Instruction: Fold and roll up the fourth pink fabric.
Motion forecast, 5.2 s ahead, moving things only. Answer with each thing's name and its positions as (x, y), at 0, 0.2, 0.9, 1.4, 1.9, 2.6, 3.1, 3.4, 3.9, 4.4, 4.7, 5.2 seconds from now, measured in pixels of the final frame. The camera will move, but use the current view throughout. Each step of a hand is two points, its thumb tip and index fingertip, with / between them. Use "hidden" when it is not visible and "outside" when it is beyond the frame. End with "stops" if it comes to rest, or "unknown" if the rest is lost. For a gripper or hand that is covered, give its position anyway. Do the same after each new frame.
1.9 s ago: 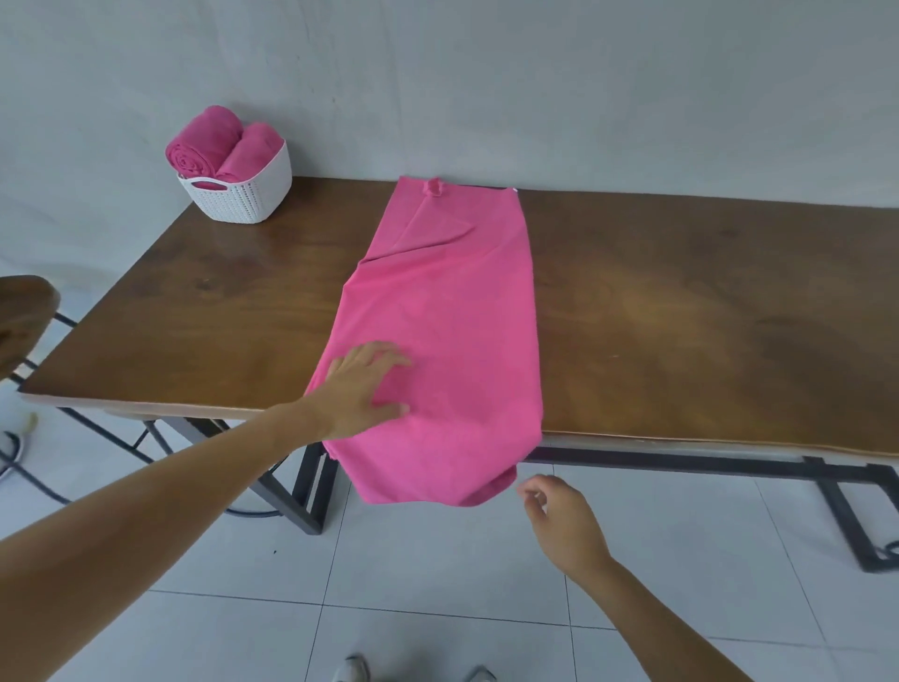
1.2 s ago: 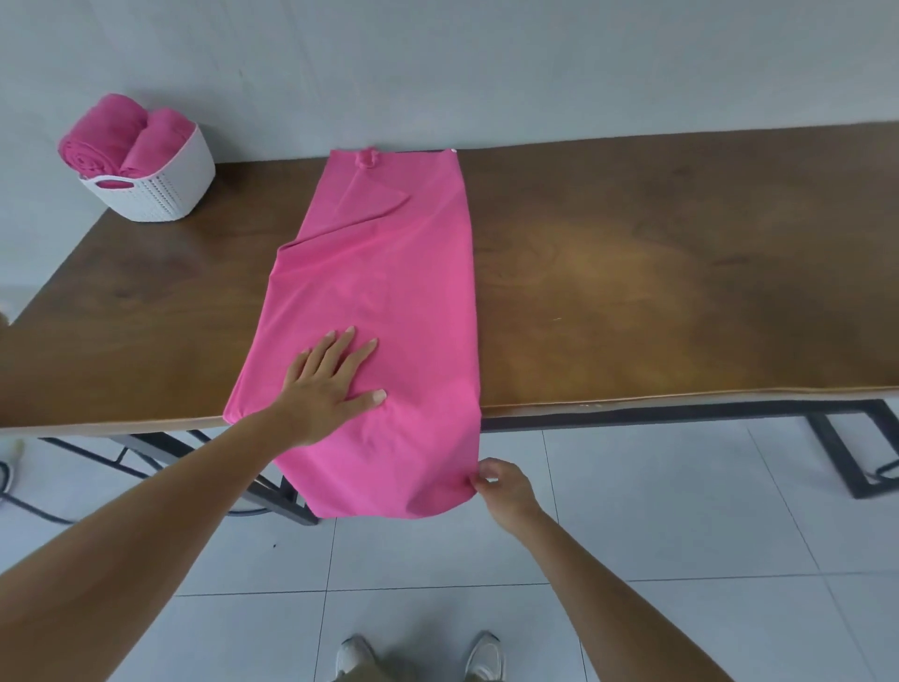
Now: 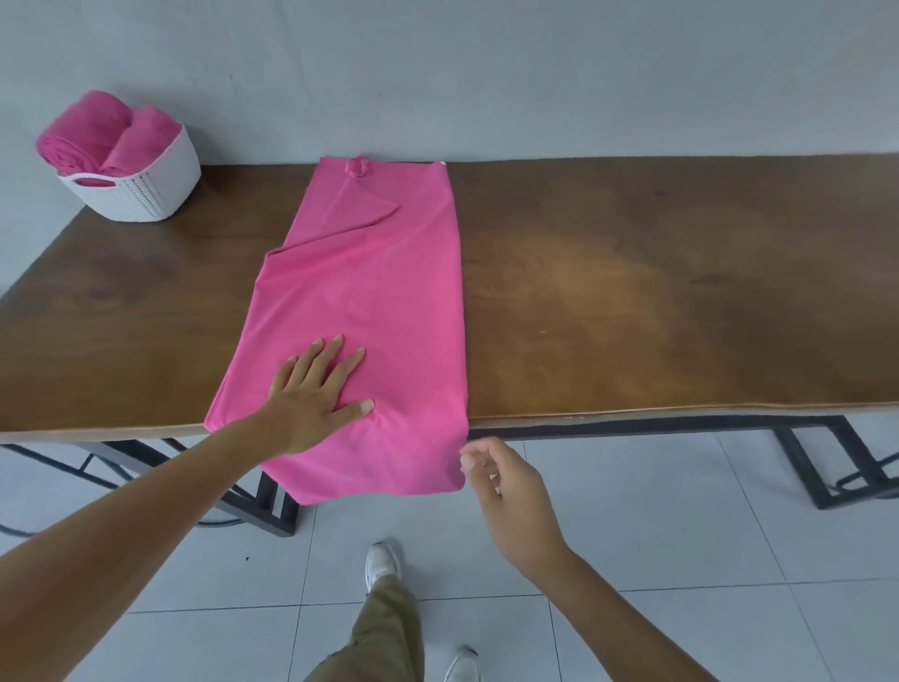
pink fabric with hanging loop: (358, 326) (358, 326) (358, 326) (368, 315) (361, 278) (363, 271) (369, 284) (372, 284) (371, 279) (364, 266) (348, 251) (324, 254)
left hand: (368, 399)/(359, 344) (368, 405)/(360, 346) (365, 237)/(361, 211) (385, 210)/(379, 203) (365, 185)/(361, 179) (359, 159)/(368, 167) (377, 188)/(369, 196) (351, 172)/(349, 176) (327, 163)/(313, 167) (322, 140)/(309, 157) (298, 127)/(289, 130) (276, 123)/(276, 121)
right hand: (470, 459)/(461, 462) (447, 414)/(441, 412) (429, 278)/(431, 276) (434, 237)/(432, 237) (405, 172)/(401, 168) (406, 174)/(395, 176) (422, 156)/(421, 160) (425, 155)/(428, 159) (440, 172)/(437, 163) (445, 156)/(449, 161) (450, 149)/(460, 156) (463, 148)/(469, 157)

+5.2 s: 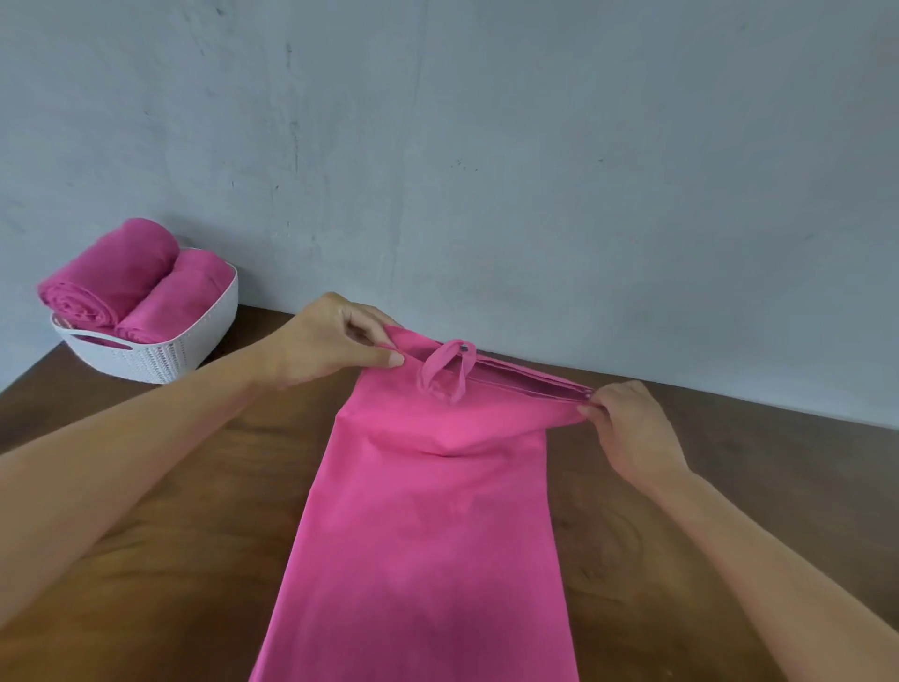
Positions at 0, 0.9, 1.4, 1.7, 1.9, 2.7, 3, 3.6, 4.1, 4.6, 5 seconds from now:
pink fabric with hanging loop: (421, 548) (423, 623) outside outside outside outside hidden hidden outside outside outside
left hand: (398, 365)/(396, 359) (390, 399)/(378, 380) (368, 572)/(336, 541) outside outside outside unknown
right hand: (586, 408)/(589, 417) (617, 463)/(611, 457) (694, 617)/(693, 602) outside outside outside outside outside outside outside outside

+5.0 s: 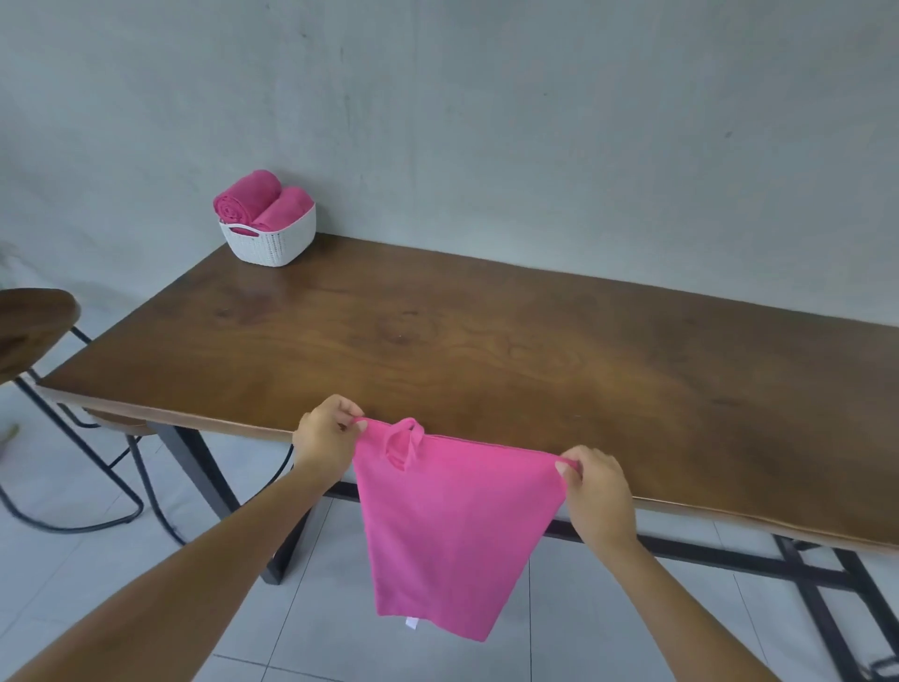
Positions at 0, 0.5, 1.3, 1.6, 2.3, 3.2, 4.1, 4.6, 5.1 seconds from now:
pink fabric with hanging loop: (449, 527) (465, 486) (480, 414) (485, 391) (496, 350) (490, 383) (490, 383) (490, 383) (488, 391)
left hand: (362, 424)/(361, 421) (370, 398)/(373, 398) (416, 308)/(414, 313) (429, 287)/(424, 291) (447, 258)/(432, 266) (464, 253)/(440, 249) (522, 312)/(520, 294) (526, 319)/(523, 299) (577, 334)/(588, 339)
right hand: (568, 464)/(560, 474) (552, 428)/(554, 430) (551, 331)/(557, 334) (555, 310)/(559, 312) (557, 280)/(562, 287) (551, 274)/(569, 271) (559, 366)/(581, 350) (567, 430)/(600, 412) (584, 428)/(591, 438)

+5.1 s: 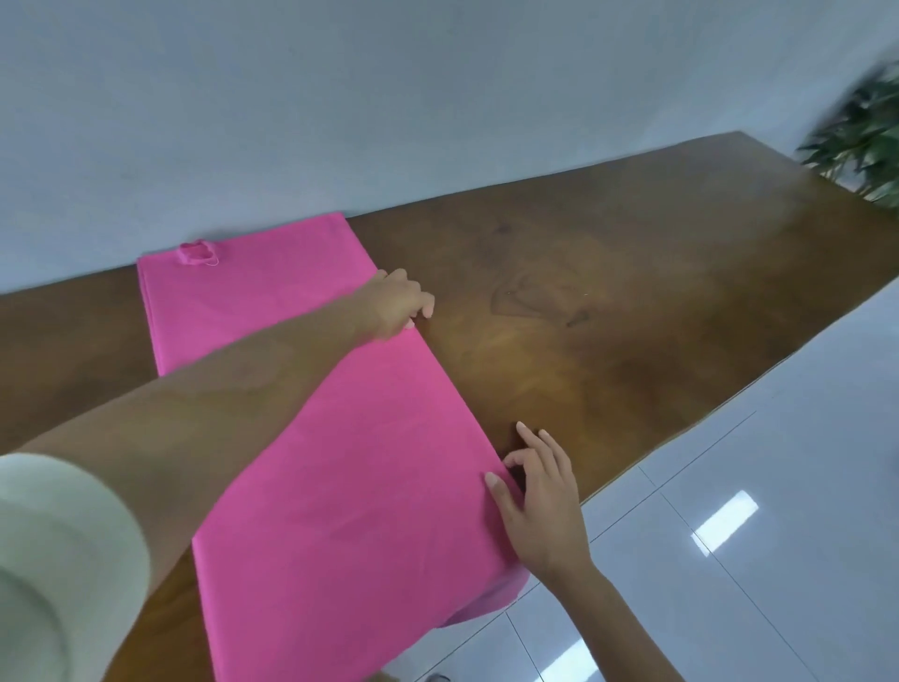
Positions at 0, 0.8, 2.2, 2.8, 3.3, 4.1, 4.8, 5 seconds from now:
pink fabric with hanging loop: (337, 457) (344, 498) (268, 530) (247, 536) (280, 506) (271, 543) stops
left hand: (406, 317)/(421, 314) (357, 318)/(339, 311) (155, 407)/(124, 401) (324, 571)/(321, 488) (340, 581)/(330, 499) (358, 675)/(335, 575) (263, 461)/(241, 417) (249, 400)/(223, 379)
right hand: (489, 470)/(499, 471) (543, 571)/(554, 592) outside outside (438, 673)/(441, 677) (492, 677)/(478, 648) (385, 525)/(379, 498) (347, 458)/(342, 433)

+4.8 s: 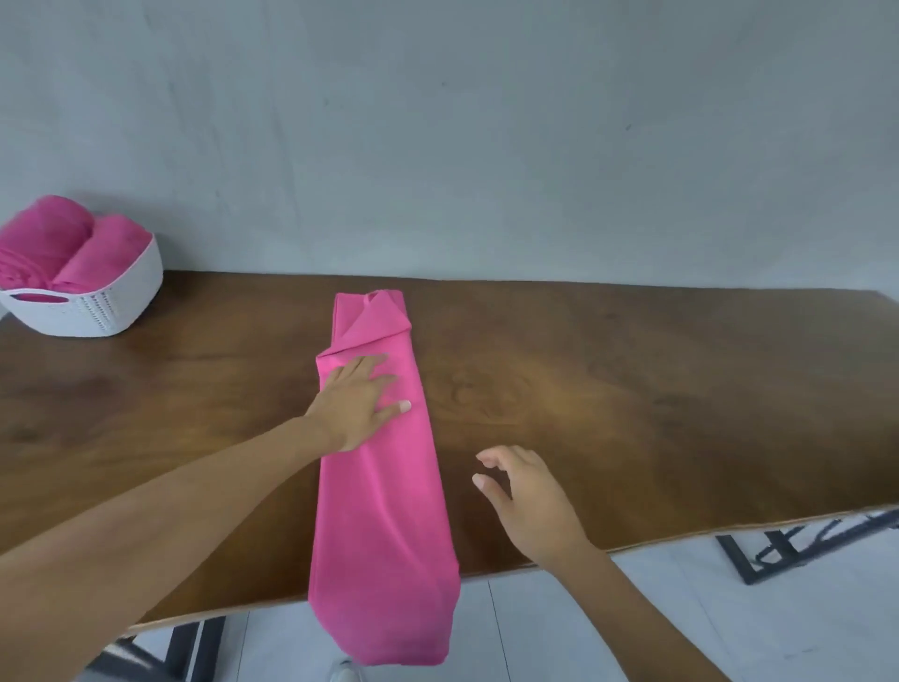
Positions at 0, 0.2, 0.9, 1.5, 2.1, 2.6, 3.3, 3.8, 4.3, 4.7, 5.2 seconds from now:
pink fabric with hanging loop: (382, 485) (382, 485) (378, 428) (379, 407) (374, 390) (374, 390) (375, 398) (376, 396) (369, 385) (367, 400) (371, 413)
left hand: (409, 403)/(395, 378) (405, 368)/(387, 355) (382, 334)/(382, 338) (383, 330)/(357, 324) (359, 299)/(344, 306) (345, 287)/(341, 295) (345, 308)/(341, 309) (356, 300)/(352, 304) (349, 296)/(342, 299) (346, 308)/(341, 312) (339, 319)/(331, 321)
right hand: (480, 472)/(478, 456) (464, 419)/(463, 405) (438, 322)/(439, 317) (380, 292)/(371, 291) (371, 264)/(371, 271) (375, 308)/(374, 286) (373, 296)/(364, 287) (382, 299)/(376, 300) (393, 292)/(393, 295) (406, 317)/(401, 299) (412, 325)/(423, 323)

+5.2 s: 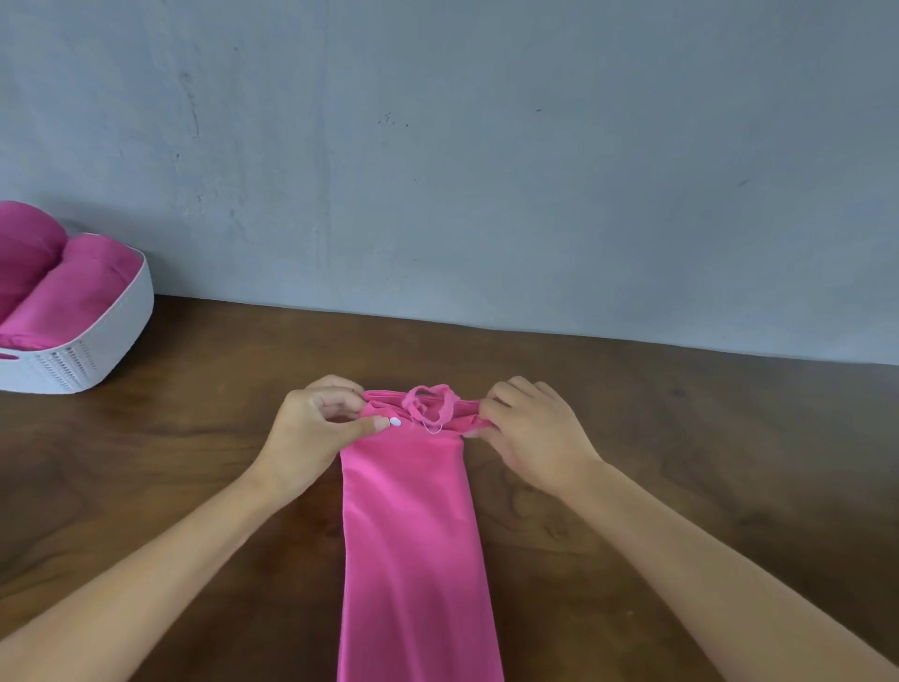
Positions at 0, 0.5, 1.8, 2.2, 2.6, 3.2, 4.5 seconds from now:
pink fabric with hanging loop: (417, 548) (440, 651) outside outside hidden hidden outside
left hand: (389, 425)/(377, 423) (420, 556)/(394, 550) outside outside unknown
right hand: (475, 426)/(489, 422) (545, 518)/(524, 508) outside outside unknown

